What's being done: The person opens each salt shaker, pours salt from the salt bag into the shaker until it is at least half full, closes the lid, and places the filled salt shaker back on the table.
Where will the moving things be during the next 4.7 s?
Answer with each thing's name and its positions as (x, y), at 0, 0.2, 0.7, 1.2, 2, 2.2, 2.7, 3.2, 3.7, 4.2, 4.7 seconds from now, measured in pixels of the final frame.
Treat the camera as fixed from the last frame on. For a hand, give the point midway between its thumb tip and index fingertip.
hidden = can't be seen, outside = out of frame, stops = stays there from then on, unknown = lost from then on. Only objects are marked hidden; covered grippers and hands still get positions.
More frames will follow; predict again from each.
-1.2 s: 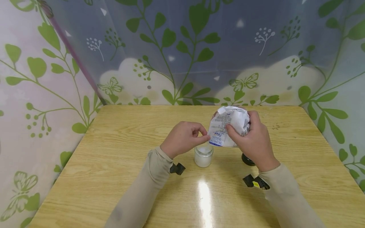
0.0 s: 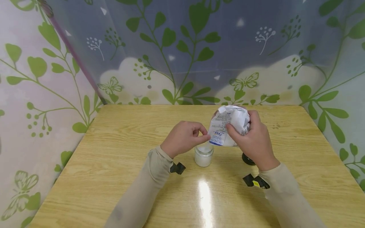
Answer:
left hand: (207, 136) (207, 136) (207, 136) (208, 135) (208, 134) (208, 135) (208, 135) (208, 135) (207, 131) (206, 123) (207, 121)
right hand: (231, 121) (231, 121) (231, 119) (232, 119) (235, 115) stops

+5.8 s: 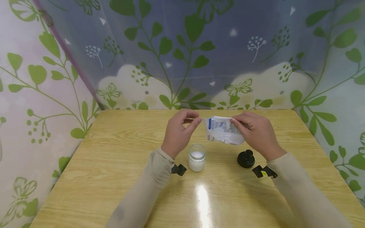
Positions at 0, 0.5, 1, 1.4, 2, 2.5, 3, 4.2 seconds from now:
white salt bag: (225, 130) (232, 129) (234, 132) (236, 135) (235, 139) (235, 142) (237, 146) (237, 146)
black shaker lid: (246, 159) (246, 159) (246, 159) (246, 159) (246, 159) (246, 159) (251, 166) (211, 161)
left hand: (200, 118) (196, 125) (193, 128) (195, 131) (197, 134) (198, 135) (201, 142) (198, 154)
right hand: (228, 121) (237, 121) (242, 124) (243, 129) (241, 133) (240, 136) (245, 147) (218, 144)

